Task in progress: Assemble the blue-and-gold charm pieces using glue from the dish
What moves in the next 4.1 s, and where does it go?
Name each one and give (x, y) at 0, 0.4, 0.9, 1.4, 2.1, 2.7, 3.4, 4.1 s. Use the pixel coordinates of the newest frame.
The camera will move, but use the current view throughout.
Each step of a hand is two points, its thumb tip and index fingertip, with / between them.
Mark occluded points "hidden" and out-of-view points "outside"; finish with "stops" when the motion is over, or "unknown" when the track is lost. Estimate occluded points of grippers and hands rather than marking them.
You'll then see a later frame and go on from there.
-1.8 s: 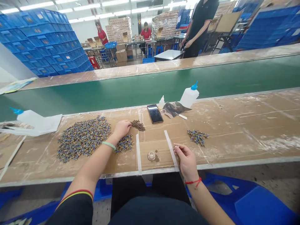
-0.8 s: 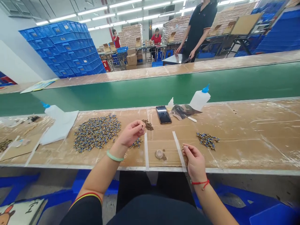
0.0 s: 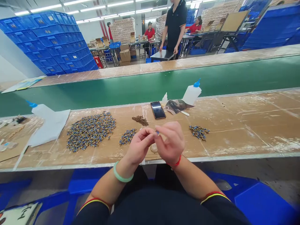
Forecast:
blue-and-gold charm piece: (157, 133) (177, 121) (164, 146) hidden hidden (172, 143) (172, 148) (172, 139)
small bronze charm piece: (150, 133) (160, 141) (161, 144) (161, 142) (162, 140) (163, 141) (160, 138) (159, 133)
left hand: (154, 135)/(153, 138) (163, 140)/(157, 146) (161, 144)/(160, 149) (161, 141)/(160, 146) (162, 138)/(160, 143) (163, 139)/(161, 145) (164, 136)/(159, 140) (162, 131)/(158, 137)
right hand: (155, 133)/(151, 130) (173, 123)/(172, 120) (165, 147)/(158, 147) (163, 144)/(157, 147) (165, 142)/(161, 148) (164, 142)/(165, 148) (164, 141)/(156, 138) (164, 132)/(158, 132)

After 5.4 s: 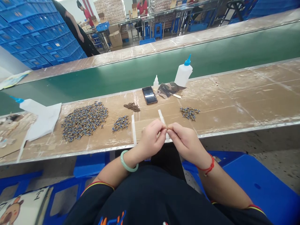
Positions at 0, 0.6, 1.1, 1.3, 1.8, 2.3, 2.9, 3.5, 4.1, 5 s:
small white-handled blade: (177, 96) (178, 101) (179, 105) (189, 141) (182, 144) (175, 141) (173, 139) (172, 137) (172, 137) (189, 126)
small bronze charm piece: (167, 129) (166, 145) (171, 141) (175, 133) (168, 137) (165, 134) (164, 133) (164, 132) (164, 133) (165, 139)
left hand: (167, 130)/(163, 137) (168, 139)/(163, 146) (171, 139)/(169, 144) (173, 134)/(173, 138) (164, 135)/(164, 139) (161, 134)/(160, 136) (161, 134)/(159, 136) (160, 133)/(159, 135) (161, 134)/(160, 135) (167, 140)/(161, 143)
right hand: (169, 133)/(170, 140) (170, 94)/(174, 91) (176, 109)/(176, 113) (184, 142)/(183, 148) (172, 144)/(172, 148) (164, 139)/(165, 143) (163, 138)/(164, 142) (161, 137)/(160, 140) (162, 138)/(161, 140) (181, 123)/(180, 126)

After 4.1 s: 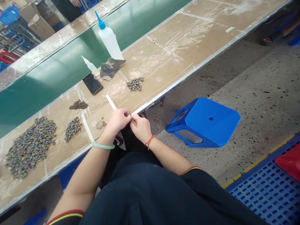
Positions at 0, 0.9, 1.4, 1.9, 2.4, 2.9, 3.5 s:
small white-handled blade: (132, 117) (140, 100) (126, 70) stops
small bronze charm piece: (131, 116) (128, 122) (116, 133) (122, 135) (118, 137) stops
left hand: (129, 118)/(128, 120) (130, 122)/(127, 127) (114, 129)/(117, 138) (119, 132)/(123, 139) (115, 136)/(119, 145) (117, 136)/(118, 145) (115, 135)/(115, 144)
right hand: (132, 121)/(132, 123) (141, 99)/(142, 102) (133, 99)/(135, 95) (132, 117)/(134, 120) (105, 132)/(126, 135) (121, 135)/(122, 140) (121, 135)/(123, 138)

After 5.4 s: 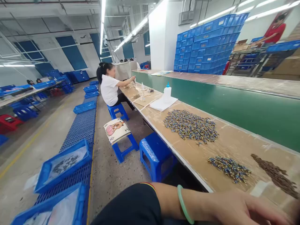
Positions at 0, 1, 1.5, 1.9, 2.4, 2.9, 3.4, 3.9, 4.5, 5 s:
small bronze charm piece: hidden hidden hidden hidden outside outside outside (236, 221) outside (230, 209)

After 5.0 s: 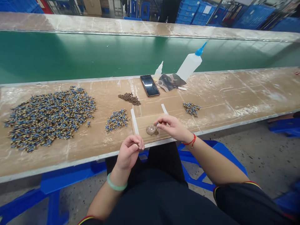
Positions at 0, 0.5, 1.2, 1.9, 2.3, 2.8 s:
blue-and-gold charm piece: (157, 126) (156, 126) (157, 127) (152, 144) (153, 149) (155, 151)
small bronze charm piece: (139, 146) (140, 145) (140, 142) (145, 144) (147, 150) (147, 152)
left hand: (138, 146)/(137, 145) (139, 144)/(138, 143) (140, 142)/(138, 142) (140, 151)/(138, 147) (146, 155)/(142, 152) (148, 158)/(143, 155)
right hand: (156, 125)/(154, 126) (156, 126)/(155, 129) (158, 126)/(157, 128) (149, 148)/(145, 144) (151, 153)/(149, 148) (152, 155)/(150, 150)

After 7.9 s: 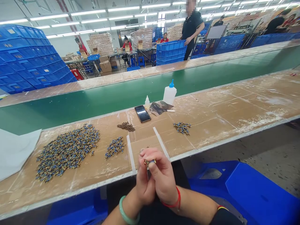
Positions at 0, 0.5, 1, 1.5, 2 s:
blue-and-gold charm piece: (151, 162) (182, 134) (191, 130) (188, 133) (186, 133)
right hand: (148, 161)/(144, 162) (179, 134)/(179, 132) (193, 133)/(192, 131) (189, 133)/(188, 135) (185, 132)/(184, 134)

